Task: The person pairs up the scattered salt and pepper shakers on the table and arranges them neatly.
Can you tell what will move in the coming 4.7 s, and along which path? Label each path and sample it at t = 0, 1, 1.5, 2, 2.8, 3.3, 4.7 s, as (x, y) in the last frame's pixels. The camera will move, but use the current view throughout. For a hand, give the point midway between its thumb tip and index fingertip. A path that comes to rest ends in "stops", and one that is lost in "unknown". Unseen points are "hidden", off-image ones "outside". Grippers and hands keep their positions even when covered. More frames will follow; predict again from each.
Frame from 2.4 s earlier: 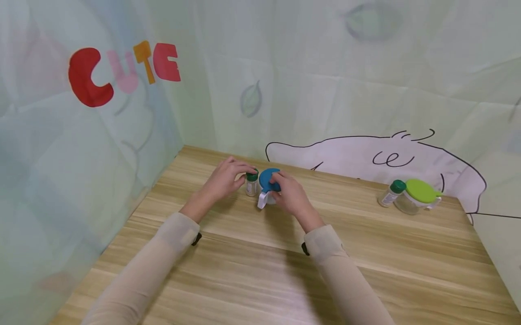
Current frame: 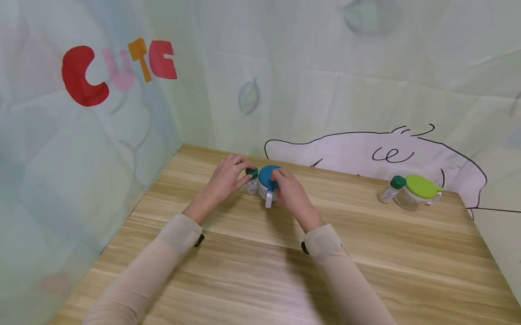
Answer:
left hand: (244, 174) (268, 175) (295, 183) (320, 190) (344, 188) (357, 189) (385, 189)
right hand: (264, 187) (282, 182) (311, 182) (347, 183) (379, 185) (399, 186) (410, 181)

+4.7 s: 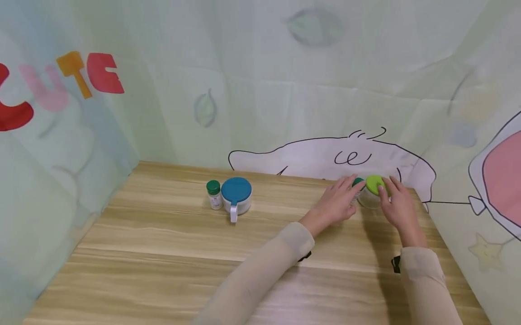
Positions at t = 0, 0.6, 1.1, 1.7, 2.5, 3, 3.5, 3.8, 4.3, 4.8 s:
small shaker with dark green cap: (356, 187) (359, 187) (359, 188) (360, 187) (355, 190) (339, 197) (315, 199) (305, 200) (299, 205) (296, 204)
left hand: (348, 192) (347, 190) (349, 187) (350, 187) (348, 189) (333, 195) (310, 197) (301, 196) (295, 198) (292, 198)
right hand: (370, 182) (361, 187) stops

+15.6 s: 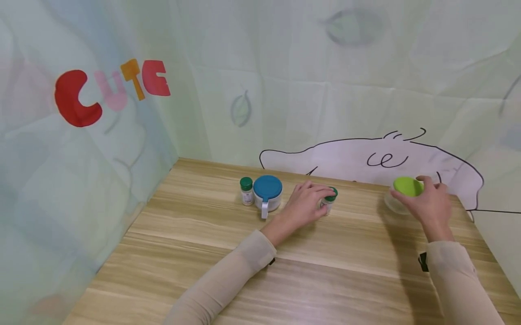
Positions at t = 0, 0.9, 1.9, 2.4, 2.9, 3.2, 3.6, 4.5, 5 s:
clear seasoning jar with lime green lid: (404, 194) (379, 198) (356, 206) (353, 206) stops
right hand: (394, 184) (367, 190) (343, 198) (341, 198) (340, 198) (338, 198) (339, 200) stops

